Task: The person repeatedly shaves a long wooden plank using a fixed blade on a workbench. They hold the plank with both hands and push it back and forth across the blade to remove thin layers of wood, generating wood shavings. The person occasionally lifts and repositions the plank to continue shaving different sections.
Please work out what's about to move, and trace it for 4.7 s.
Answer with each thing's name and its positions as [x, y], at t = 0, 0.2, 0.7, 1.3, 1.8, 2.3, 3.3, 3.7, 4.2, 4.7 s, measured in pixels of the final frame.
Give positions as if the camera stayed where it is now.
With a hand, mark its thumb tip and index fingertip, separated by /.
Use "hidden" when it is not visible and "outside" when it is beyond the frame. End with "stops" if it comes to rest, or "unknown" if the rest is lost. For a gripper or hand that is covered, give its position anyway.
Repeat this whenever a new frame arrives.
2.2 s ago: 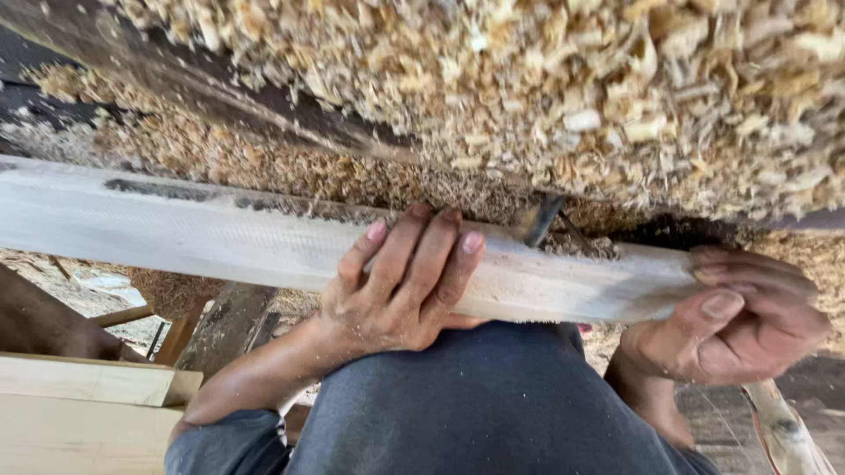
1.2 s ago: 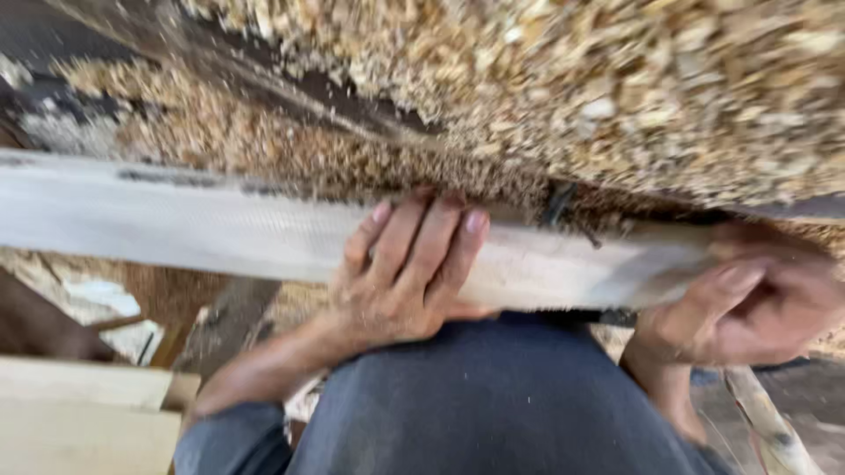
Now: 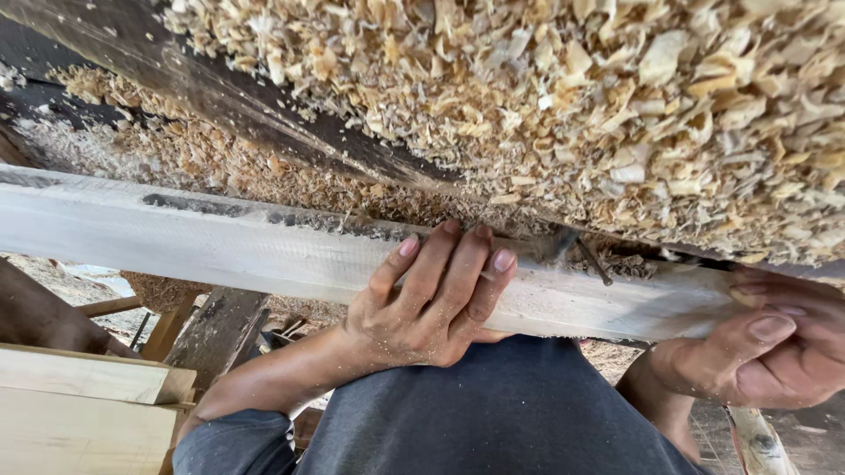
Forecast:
pale wooden plank with mortise slots: [363, 263] [366, 263] [373, 252] [368, 258] [348, 249] [353, 254] [382, 257] [363, 256] [362, 256] [259, 262]
left hand: [486, 276]/[495, 254] [490, 274]/[495, 251] [516, 337]/[490, 232] [490, 346]/[470, 239] [449, 332]/[421, 238] [452, 314]/[419, 221] [537, 333]/[529, 248] [460, 317]/[438, 217] [491, 326]/[492, 242] [471, 328]/[452, 264]
right hand: [773, 325]/[766, 311] [789, 309]/[765, 306] [756, 288]/[752, 285] [693, 311]/[703, 324] [689, 284]/[678, 260] [685, 269]/[708, 270] [781, 276]/[802, 268] [658, 277]/[687, 268] [732, 281]/[749, 264] [610, 329]/[679, 295]

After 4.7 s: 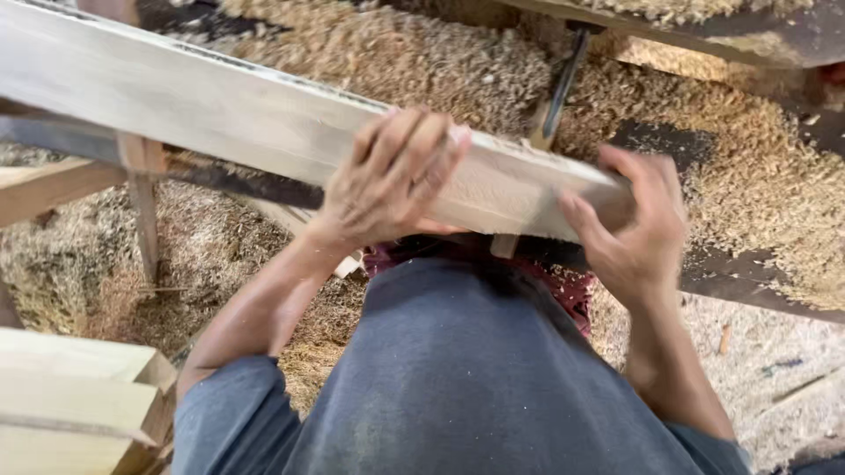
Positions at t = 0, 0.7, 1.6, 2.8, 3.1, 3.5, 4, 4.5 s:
pale wooden plank with mortise slots: [310, 132] [231, 253] hidden hidden hidden hidden hidden hidden
grey-streaked wooden plank: hidden hidden hidden [233, 202] [235, 189] [208, 202] [263, 221] [219, 255]
left hand: [462, 230]/[452, 133] [416, 331]/[350, 316] [15, 248]/[18, 184] [285, 218]/[301, 221] [293, 222]/[297, 227] [289, 271]/[273, 275] [239, 178]/[258, 164] [113, 264]/[153, 205]
right hand: [566, 191]/[607, 154] [527, 289]/[546, 274] outside [323, 293]/[314, 256] [305, 289]/[299, 256] [254, 221]/[280, 240] [209, 299]/[256, 304] [354, 372]/[349, 269]

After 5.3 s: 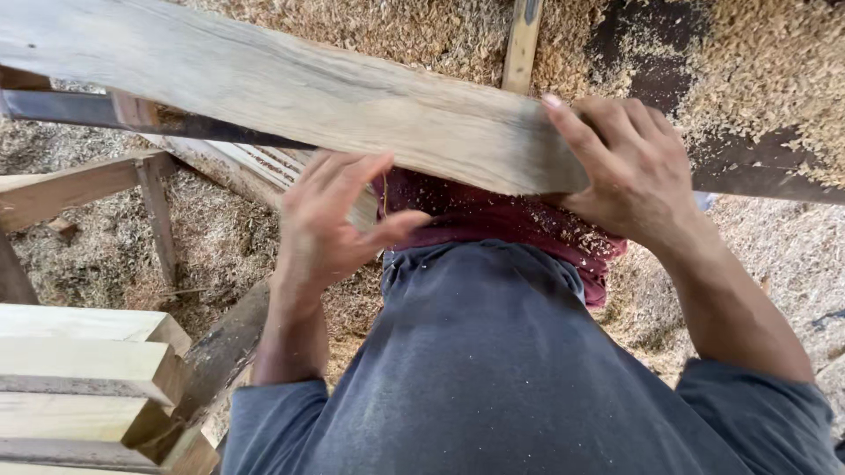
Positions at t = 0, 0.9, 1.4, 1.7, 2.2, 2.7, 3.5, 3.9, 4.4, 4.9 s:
grey-streaked wooden plank: [297, 92] [365, 89] [386, 88] [384, 85] [385, 77] [375, 84] [370, 79] [367, 73] [374, 60] [371, 84]
left hand: [418, 220]/[382, 152] [448, 153]/[398, 64] [432, 141]/[389, 57] [438, 132]/[390, 54] [432, 128]/[386, 51] [436, 133]/[384, 53] [429, 132]/[383, 55] [436, 125]/[391, 46] [445, 113]/[391, 33] [437, 135]/[395, 61]
right hand: [549, 194]/[551, 107] [654, 83]/[615, 67] [635, 65]/[610, 55] [632, 58]/[612, 55] [640, 55]/[626, 46] [641, 45]/[634, 40] [626, 40]/[615, 46] [630, 40]/[621, 47] [641, 10]/[632, 17] [640, 63]/[632, 70]

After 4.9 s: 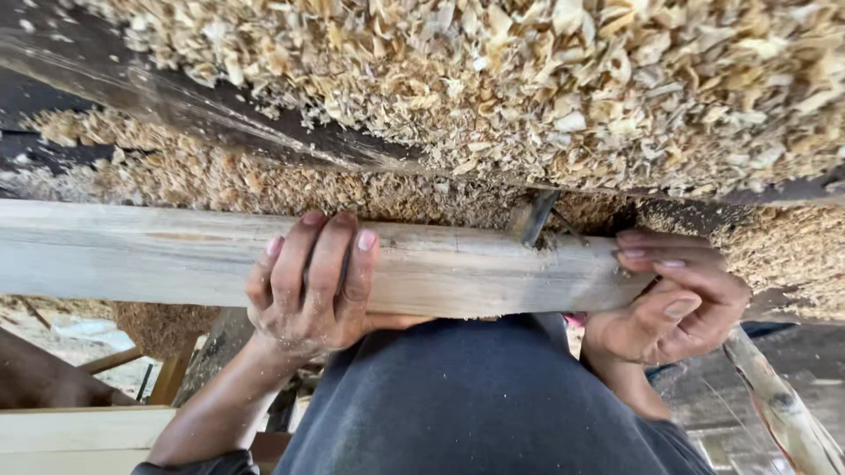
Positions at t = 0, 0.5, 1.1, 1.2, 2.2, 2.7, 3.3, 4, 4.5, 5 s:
grey-streaked wooden plank: [337, 265] [334, 256] [319, 268] [318, 267] [336, 257] [325, 272] [336, 254] [327, 261] [321, 274] [332, 262]
left hand: [422, 326]/[366, 233] [427, 314]/[366, 219] [423, 316]/[358, 209] [420, 331]/[368, 228] [433, 316]/[365, 218] [429, 326]/[369, 234] [430, 314]/[375, 216] [428, 318]/[378, 226] [429, 325]/[376, 227] [427, 317]/[383, 227]
right hand: [688, 303]/[676, 278] [707, 278]/[689, 253] [706, 274]/[696, 248] [687, 295]/[675, 272] [723, 273]/[711, 245] [718, 288]/[696, 264] [758, 281]/[745, 258] [722, 281]/[702, 265] [728, 279]/[710, 261] [741, 289]/[719, 266]

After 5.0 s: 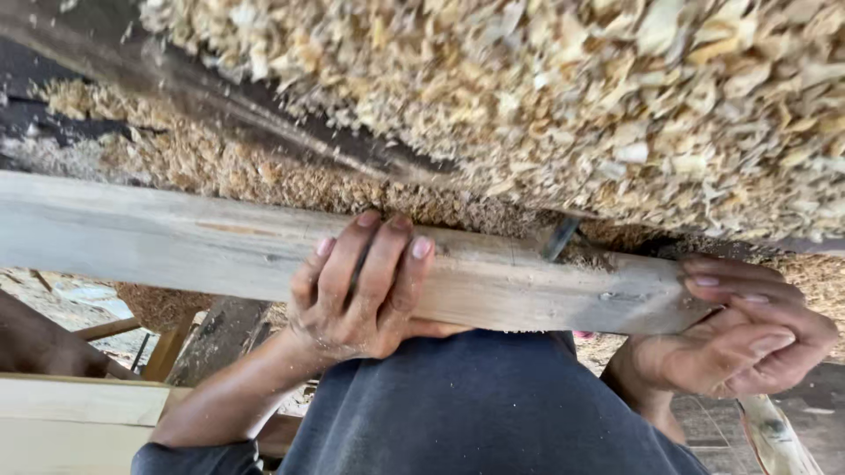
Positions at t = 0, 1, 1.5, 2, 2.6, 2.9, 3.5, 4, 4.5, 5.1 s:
grey-streaked wooden plank: [357, 263] [354, 284] [366, 265] [355, 281] [360, 274] [363, 272] [375, 261] [360, 252] [361, 258] [375, 258]
left hand: [452, 327]/[417, 234] [460, 349]/[424, 251] [460, 331]/[432, 239] [467, 355]/[422, 245] [460, 344]/[435, 248] [466, 343]/[437, 247] [467, 336]/[436, 238] [473, 336]/[430, 222] [463, 324]/[420, 215] [456, 330]/[416, 222]
right hand: [767, 323]/[744, 298] [788, 337]/[760, 320] [801, 337]/[771, 307] [783, 343]/[762, 320] [782, 339]/[764, 311] [784, 339]/[763, 311] [797, 330]/[772, 304] [768, 295]/[751, 281] [740, 296]/[732, 288] [757, 304]/[752, 282]

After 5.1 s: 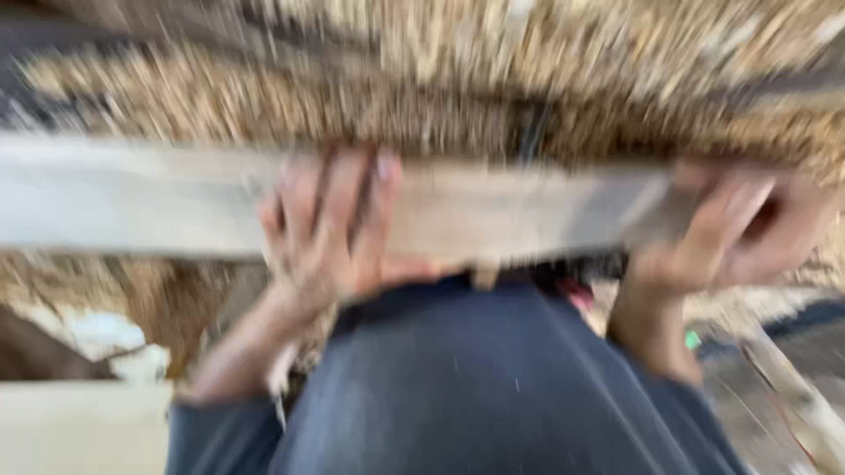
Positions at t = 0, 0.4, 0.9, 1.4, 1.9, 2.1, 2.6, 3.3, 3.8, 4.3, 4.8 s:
grey-streaked wooden plank: [350, 207] [334, 213] [351, 179] [339, 216] [337, 217] [365, 213] [361, 197] [402, 256] [430, 237] [432, 220] [429, 213]
left hand: [441, 279]/[388, 169] [433, 274]/[377, 151] [421, 272]/[358, 159] [401, 294]/[345, 198] [438, 278]/[377, 165] [452, 268]/[401, 162] [438, 270]/[385, 159] [447, 329]/[398, 237] [402, 285]/[333, 195] [413, 274]/[337, 172] [414, 271]/[341, 165]
right hand: [738, 209]/[735, 192] [725, 178]/[721, 182] [716, 180]/[719, 172] [666, 230]/[673, 216] [717, 204]/[721, 192] [738, 205]/[761, 184] [692, 202]/[712, 176] [753, 279]/[783, 238] [546, 300]/[651, 211] [535, 292]/[635, 195] [539, 286]/[645, 185]

